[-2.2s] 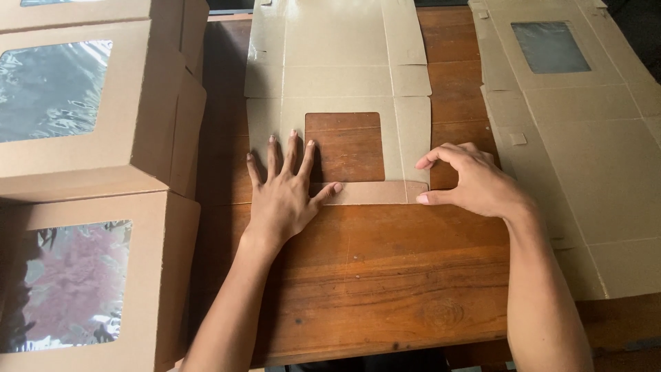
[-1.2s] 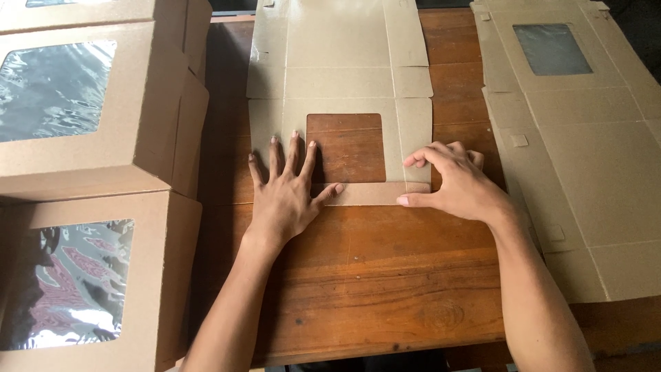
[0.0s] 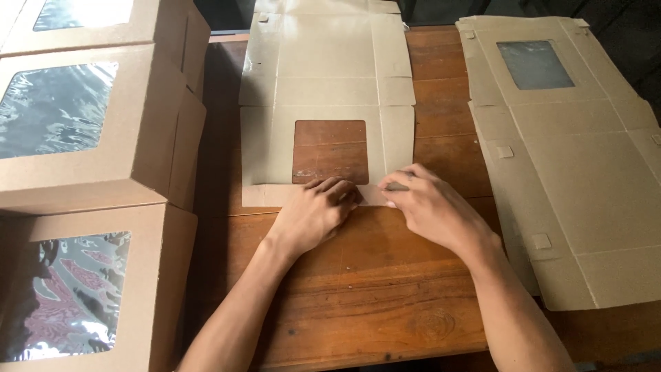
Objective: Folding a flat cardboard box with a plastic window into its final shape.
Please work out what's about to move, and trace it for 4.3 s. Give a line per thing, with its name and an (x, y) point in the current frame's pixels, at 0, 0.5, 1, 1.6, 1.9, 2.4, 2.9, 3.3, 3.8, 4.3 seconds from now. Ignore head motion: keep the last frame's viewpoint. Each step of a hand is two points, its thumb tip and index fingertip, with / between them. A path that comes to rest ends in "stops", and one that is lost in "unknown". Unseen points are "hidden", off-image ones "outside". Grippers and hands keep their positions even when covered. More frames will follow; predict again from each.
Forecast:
flat cardboard box with plastic window: (327, 92) (314, 92) (313, 96) (323, 102) (324, 103) (326, 101) stops
left hand: (351, 205)/(354, 198) (326, 192)/(343, 180) (331, 185)/(343, 182) (340, 186)/(343, 187) (344, 186)/(345, 187) (349, 196)/(350, 195) (354, 215)/(350, 212) (355, 209)/(344, 177) (360, 208)/(318, 156) (363, 209)/(319, 156)
right hand: (396, 202)/(383, 201) (386, 185)/(384, 176) (386, 178)/(385, 182) (388, 185)/(381, 194) (417, 167)/(409, 163) (396, 189)/(395, 195) (402, 216)/(401, 210) (406, 218)/(408, 195) (391, 221)/(396, 192) (381, 218)/(388, 189)

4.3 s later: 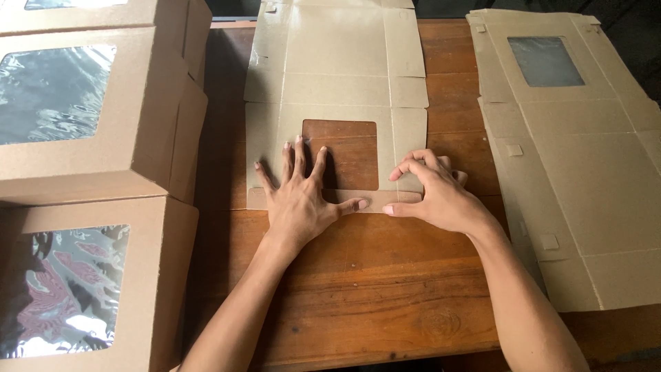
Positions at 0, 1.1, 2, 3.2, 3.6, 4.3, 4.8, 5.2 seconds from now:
left hand: (369, 205)/(324, 149) (347, 197)/(298, 148) (360, 205)/(307, 158) (329, 201)/(271, 143) (328, 201)/(271, 144) (327, 204)/(252, 136) (328, 206)/(256, 140) (326, 205)/(255, 141)
right hand: (387, 215)/(394, 185) (377, 215)/(391, 175) (375, 223)/(390, 173) (373, 217)/(383, 176) (366, 216)/(382, 172) (349, 219)/(372, 164) (332, 221)/(356, 156) (353, 202)/(332, 205)

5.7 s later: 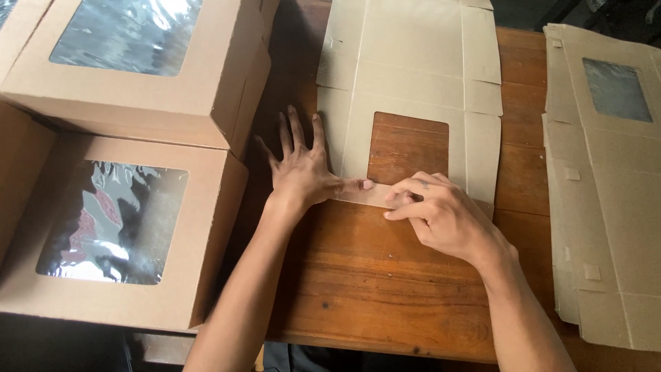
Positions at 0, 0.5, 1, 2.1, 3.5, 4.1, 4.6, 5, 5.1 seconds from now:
right hand: (405, 203)/(392, 221) (394, 203)/(384, 215) (396, 203)/(385, 216) (376, 209)/(373, 184) (383, 205)/(383, 183) (388, 205)/(381, 188) (390, 204)/(384, 187) (399, 208)/(397, 189) (403, 215)/(398, 191)

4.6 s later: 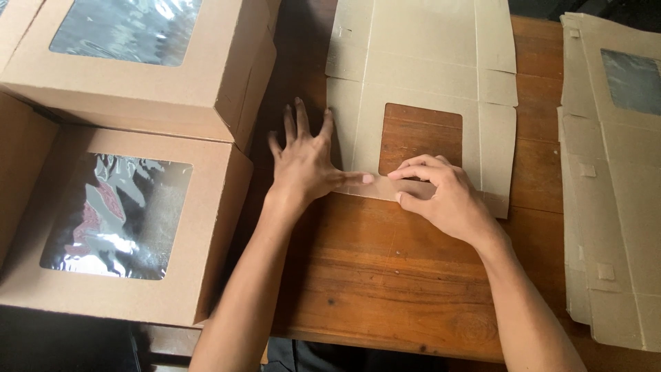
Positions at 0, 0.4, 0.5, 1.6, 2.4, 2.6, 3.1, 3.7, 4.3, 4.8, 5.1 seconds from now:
right hand: (399, 199)/(392, 181) (408, 204)/(406, 184) (412, 211)/(407, 186) (414, 207)/(408, 186) (387, 204)/(412, 153) (382, 203)/(410, 152) (365, 198)/(399, 150) (366, 201)/(400, 155) (377, 204)/(406, 163) (391, 207)/(410, 181) (400, 209)/(415, 190)

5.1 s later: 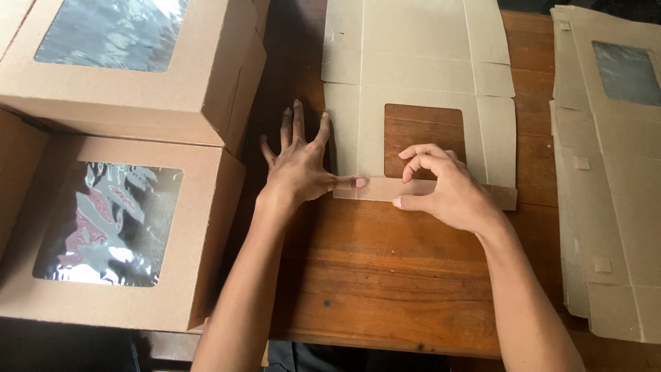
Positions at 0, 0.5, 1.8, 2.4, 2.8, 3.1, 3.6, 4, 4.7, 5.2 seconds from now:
flat cardboard box with plastic window: (418, 77) (422, 78) (430, 76) (433, 75) (435, 74) (436, 74) (434, 72) (429, 62) (421, 58) (419, 55)
left hand: (367, 192)/(326, 116) (371, 191)/(327, 115) (372, 189)/(330, 114) (377, 188)/(331, 114) (377, 188)/(332, 113) (370, 187)/(329, 109) (378, 188)/(383, 151) (412, 198)/(409, 183) (399, 176)/(400, 170) (388, 168)/(393, 162)
right hand: (394, 207)/(409, 187) (414, 206)/(428, 193) (464, 211)/(479, 197) (497, 211)/(512, 193) (505, 212)/(520, 194) (509, 215)/(528, 199) (470, 199)/(480, 173) (456, 195)/(459, 172) (422, 178)/(419, 175) (419, 178)/(420, 159)

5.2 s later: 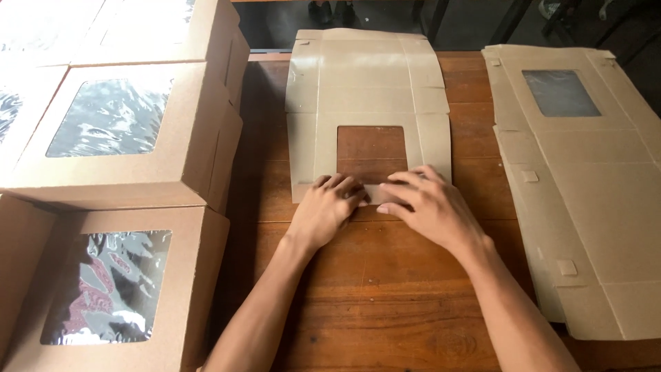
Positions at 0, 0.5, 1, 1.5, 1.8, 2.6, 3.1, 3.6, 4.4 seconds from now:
flat cardboard box with plastic window: (367, 105) (363, 106) (368, 112) (370, 115) (373, 120) (379, 119) (410, 181) (407, 179) (385, 170)
left hand: (359, 203)/(363, 196) (353, 202)/(360, 186) (353, 200)/(369, 197) (338, 194)/(356, 180) (336, 197)/(357, 186) (325, 174)/(321, 164) (325, 180)/(320, 166) (342, 185)/(313, 138) (410, 248)/(394, 191)
right hand: (387, 208)/(385, 191) (397, 188)/(388, 187) (390, 191)/(383, 195) (420, 185)/(408, 185) (428, 185)/(411, 187) (453, 173)/(458, 163) (511, 168)/(530, 198) (466, 153)/(484, 167) (406, 186)/(423, 159)

